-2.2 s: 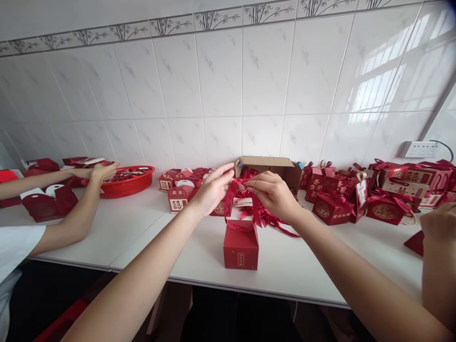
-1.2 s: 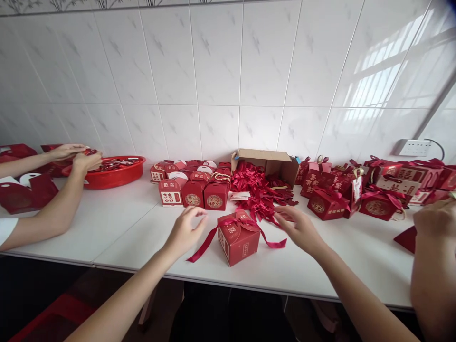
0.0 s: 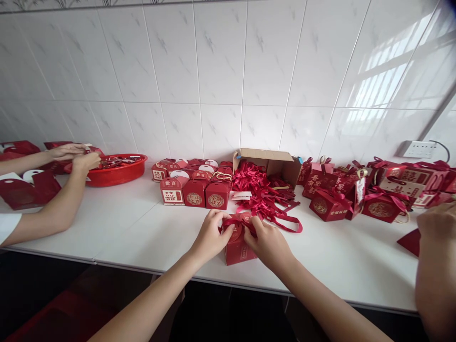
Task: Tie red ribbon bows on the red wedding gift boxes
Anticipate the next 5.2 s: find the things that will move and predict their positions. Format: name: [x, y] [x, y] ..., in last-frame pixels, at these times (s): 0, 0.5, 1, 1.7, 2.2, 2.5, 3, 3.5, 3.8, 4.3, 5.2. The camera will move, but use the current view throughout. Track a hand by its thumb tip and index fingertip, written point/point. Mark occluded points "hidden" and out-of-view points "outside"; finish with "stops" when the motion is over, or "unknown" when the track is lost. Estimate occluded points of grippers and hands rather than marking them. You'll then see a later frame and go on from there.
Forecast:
red gift box with double-happiness label: [239, 241] [239, 242] [240, 242] [242, 243] [242, 243] [245, 246] [243, 247] [243, 245] [242, 246] [242, 246] [240, 251]
red satin ribbon: [238, 221] [237, 222] [238, 223] [242, 226] [242, 227] [257, 216] [248, 219] [244, 219] [238, 217] [240, 215] [240, 223]
left hand: [231, 224]/[232, 221] [232, 224]/[236, 220] [231, 224]/[229, 225] [233, 225]/[223, 232] [230, 227]/[224, 226] [252, 227]/[245, 215] [243, 215]/[241, 204] [231, 221]/[227, 232] [232, 216]/[234, 220] [235, 203]/[237, 206] [236, 221]/[238, 221]
right hand: [250, 229]/[251, 233] [252, 228]/[251, 233] [248, 231]/[253, 234] [255, 223]/[265, 232] [263, 222]/[270, 233] [264, 210]/[260, 215] [247, 219]/[246, 224] [245, 216]/[246, 225] [240, 218]/[240, 224] [241, 214]/[241, 228] [239, 223]/[236, 224]

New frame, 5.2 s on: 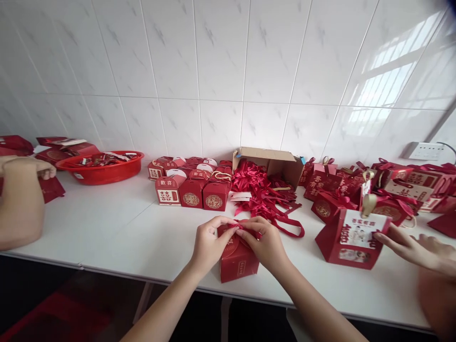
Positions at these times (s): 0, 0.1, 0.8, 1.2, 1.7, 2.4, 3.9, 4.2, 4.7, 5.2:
red gift box with double-happiness label: [239, 258] [239, 258] [244, 257] [248, 257] [245, 254] [246, 262] [244, 257] [245, 260] stops
red satin ribbon: [239, 228] [239, 226] [243, 226] [246, 223] [248, 220] [250, 233] [245, 240] [245, 244] [242, 235] [245, 233]
left hand: [234, 226]/[236, 226] [235, 225]/[237, 225] [240, 226]/[241, 226] [245, 224]/[245, 222] [245, 226]/[244, 226] [243, 231]/[244, 234] [247, 225]/[252, 232] [244, 237]/[239, 247] [247, 226]/[245, 234] [250, 226]/[242, 236]
right hand: [238, 229]/[235, 229] [239, 229]/[237, 231] [243, 225]/[249, 239] [246, 223]/[254, 238] [250, 218]/[246, 230] [255, 233]/[259, 230] [260, 240]/[241, 251] [263, 240]/[244, 253] [258, 233]/[253, 236] [255, 229]/[254, 231]

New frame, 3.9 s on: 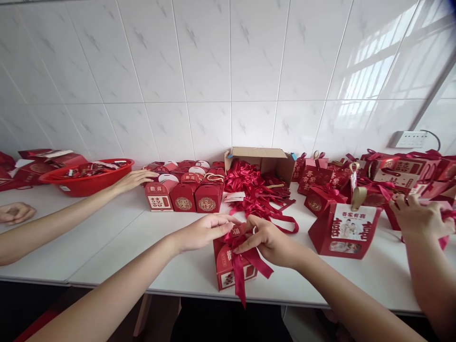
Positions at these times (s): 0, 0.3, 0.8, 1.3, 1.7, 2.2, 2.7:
left hand: [236, 227]/[243, 234] [234, 239]/[230, 250] [236, 228]/[236, 236] [240, 228]/[232, 238] [239, 236]/[232, 240] stops
right hand: [251, 240]/[232, 254] [254, 241]/[234, 255] [249, 234]/[244, 237] [246, 230]/[245, 233] [248, 229]/[249, 234] [253, 222]/[253, 230] [245, 229]/[263, 243]

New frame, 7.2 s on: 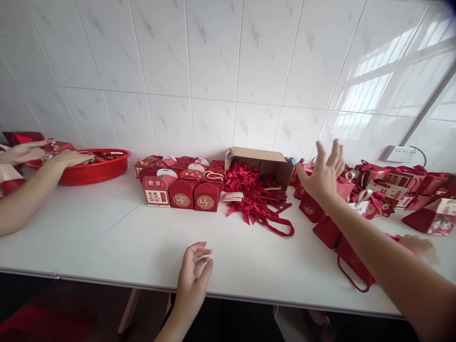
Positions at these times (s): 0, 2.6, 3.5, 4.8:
red gift box with rope handle: [207, 197] [205, 194] [222, 227] [220, 231]
red satin ribbon: hidden [290, 198] [258, 212] [252, 222]
left hand: [212, 257]/[204, 253] [214, 192]/[205, 188] [213, 220]/[220, 209] [221, 218]/[225, 217]
right hand: [298, 165]/[318, 143] [287, 157]/[288, 166] [243, 198]/[249, 206] [238, 211]/[247, 214]

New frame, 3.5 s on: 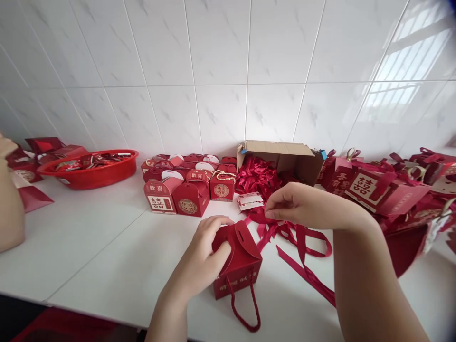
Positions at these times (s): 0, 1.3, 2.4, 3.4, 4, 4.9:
red gift box with rope handle: [237, 259] [236, 262] [235, 263] [237, 251] [248, 253] [249, 253]
red satin ribbon: [292, 237] [279, 246] [262, 252] [292, 213] [252, 241] [253, 222]
left hand: [224, 241]/[234, 224] [235, 239]/[240, 234] [225, 224]/[229, 232] [218, 226]/[217, 221] [220, 230]/[221, 218] [197, 216]/[195, 219]
right hand: [266, 216]/[276, 226] [259, 228]/[271, 233] [236, 231]/[226, 231] [335, 143]/[339, 163] [224, 217]/[226, 224] [262, 210]/[261, 215]

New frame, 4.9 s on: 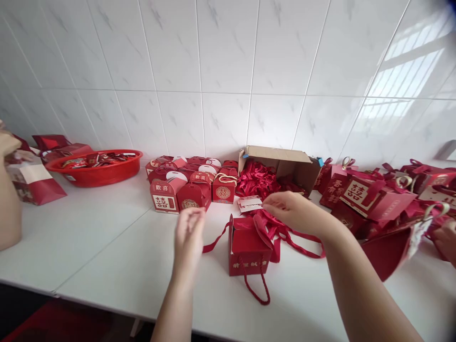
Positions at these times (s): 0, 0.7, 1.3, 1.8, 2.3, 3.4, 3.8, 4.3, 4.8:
red gift box with rope handle: [250, 248] [248, 276] [248, 278] [247, 275] [249, 278] stops
red satin ribbon: [255, 220] [263, 251] [267, 236] [261, 246] [249, 242] [242, 240] [251, 246] [265, 252] [269, 258]
left hand: [203, 213]/[200, 216] [227, 236]/[215, 254] [231, 236]/[213, 249] [224, 244]/[218, 255] [217, 268]/[218, 251] [177, 228]/[180, 219] [188, 197]/[186, 198] [227, 167]/[229, 166] [243, 161]/[249, 172]
right hand: [263, 209]/[262, 214] [272, 259]/[279, 257] [278, 237]/[293, 249] [277, 245]/[286, 253] [276, 262]/[273, 262] [307, 239]/[312, 233] [320, 206]/[323, 211] [320, 168]/[312, 170] [295, 170]/[291, 176]

